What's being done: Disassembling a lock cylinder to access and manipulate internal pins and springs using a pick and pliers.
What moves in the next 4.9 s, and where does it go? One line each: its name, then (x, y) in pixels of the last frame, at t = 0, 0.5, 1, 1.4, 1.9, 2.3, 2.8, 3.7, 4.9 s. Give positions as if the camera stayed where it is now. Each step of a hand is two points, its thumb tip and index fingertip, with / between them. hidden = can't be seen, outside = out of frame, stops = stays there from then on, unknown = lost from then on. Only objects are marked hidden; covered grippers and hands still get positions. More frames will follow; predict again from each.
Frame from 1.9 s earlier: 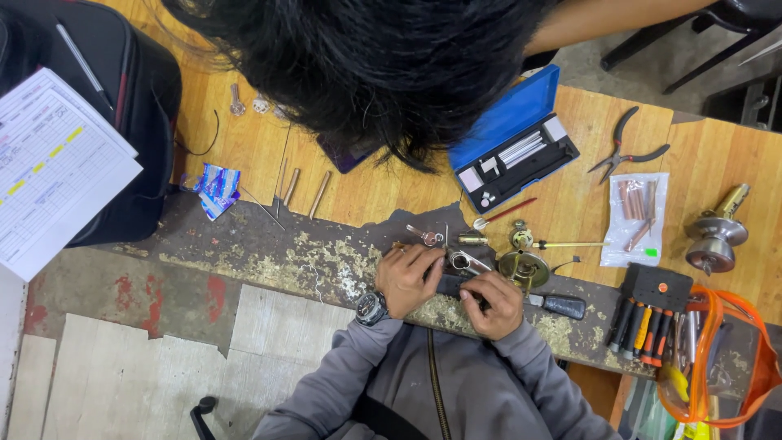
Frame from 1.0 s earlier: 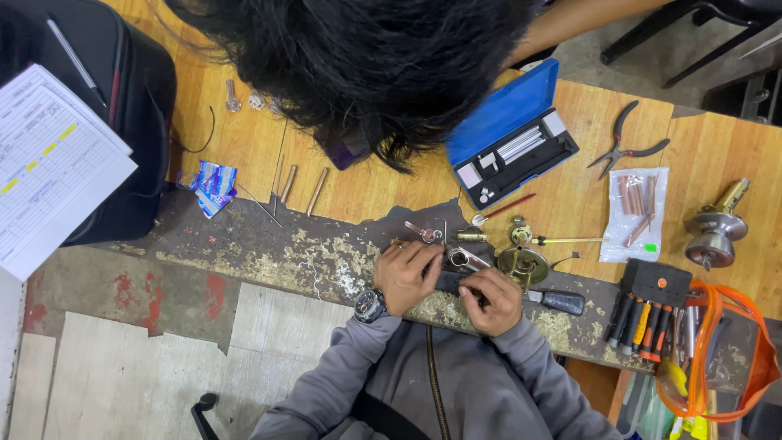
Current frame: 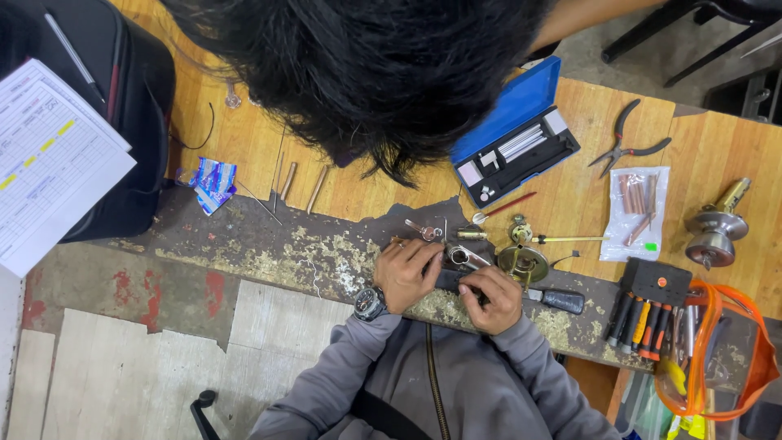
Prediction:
small silver lock cylinder: (454, 68) (454, 68) (454, 68) (454, 68) (454, 68) (454, 68) (431, 131) (395, 232) (390, 259)
black precision screwdriver with orange cap: (438, 48) (438, 48) (438, 48) (438, 48) (438, 48) (438, 48) (438, 48) (397, 199) (430, 261)
left hand: (441, 251)/(443, 248) (441, 252)/(444, 248) (441, 252)/(443, 248) (440, 251)/(444, 249) (440, 254)/(443, 250) (432, 258)/(436, 253) (440, 225)/(455, 203) (392, 245)/(382, 221) (394, 263)/(390, 250)
right hand: (460, 285)/(458, 283) (460, 285)/(458, 283) (461, 284)/(458, 284) (461, 286)/(459, 284) (460, 287)/(458, 285) (469, 291)/(466, 280) (439, 298)/(441, 286) (404, 231)/(409, 207) (417, 261)/(419, 253)

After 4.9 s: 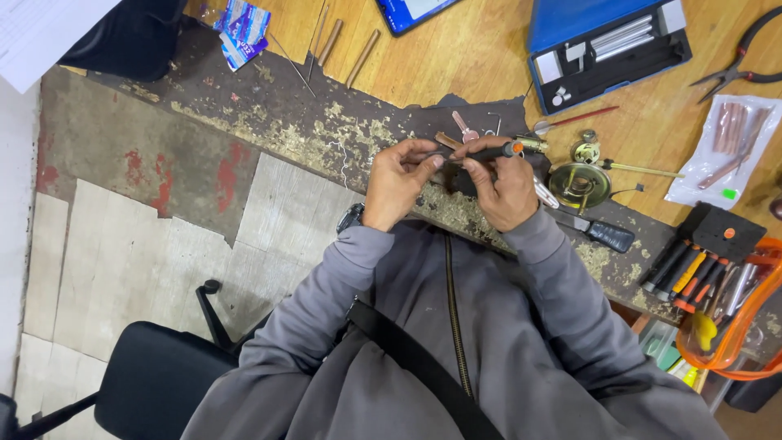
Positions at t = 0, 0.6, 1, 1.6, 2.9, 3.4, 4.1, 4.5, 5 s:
black precision screwdriver with orange cap: (492, 152) (490, 147) (482, 145) (481, 128) (480, 132) (472, 122) (465, 114) (464, 114) (460, 117)
right hand: (470, 155)/(474, 148) (475, 153)/(477, 146) (465, 154)/(466, 145) (461, 142)/(463, 131) (462, 144)/(465, 133) (451, 140)/(450, 128) (448, 137)/(445, 124) (446, 136)/(443, 125) (438, 133)/(454, 138)

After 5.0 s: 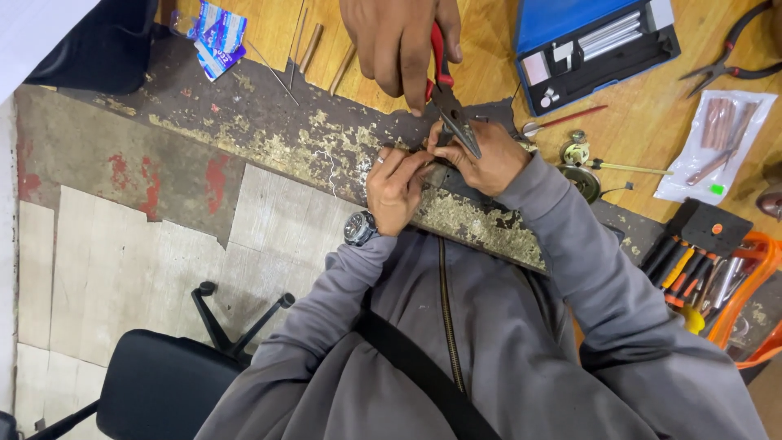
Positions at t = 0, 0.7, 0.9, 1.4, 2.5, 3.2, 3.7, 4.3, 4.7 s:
black precision screwdriver with orange cap: (446, 130) (445, 134) (445, 133) (465, 133) (456, 127) (464, 130) (466, 130) (477, 126) (538, 123)
left hand: (431, 162)/(432, 156) (430, 161)/(430, 157) (430, 161)/(431, 156) (428, 162)/(426, 156) (430, 160)/(430, 154) (429, 160)/(428, 152) (427, 160)/(428, 151) (427, 161)/(426, 153) (452, 162)/(442, 143)
right hand: (425, 141)/(442, 144) (430, 146)/(427, 132) (432, 148)/(426, 134) (443, 146)/(440, 133) (436, 144)/(436, 134) (444, 142)/(444, 131) (448, 144)/(444, 135) (445, 142)/(453, 129) (500, 139)/(501, 135)

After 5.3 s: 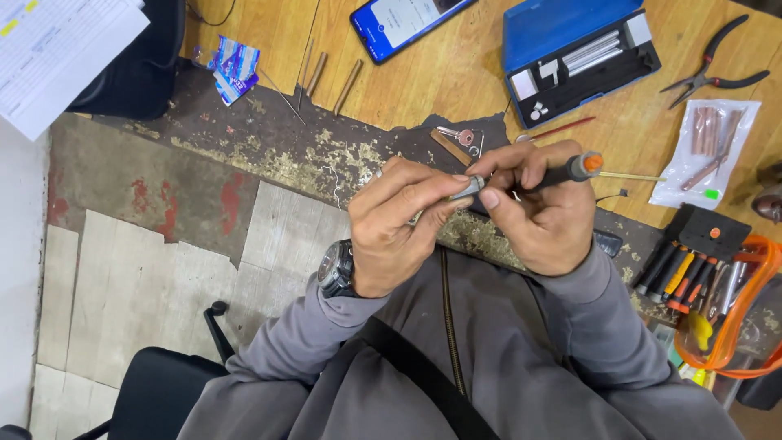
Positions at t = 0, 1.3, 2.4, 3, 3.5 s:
small silver lock cylinder: (466, 187) (424, 168) (417, 170) stops
black precision screwdriver with orange cap: (563, 172) (474, 159) (439, 150) stops
left hand: (466, 195)/(468, 179) (424, 176)/(421, 162) stops
right hand: (484, 185)/(523, 183) (449, 155)/(456, 154) (419, 154)/(427, 147) (425, 148)/(430, 145) (424, 159)/(431, 150)

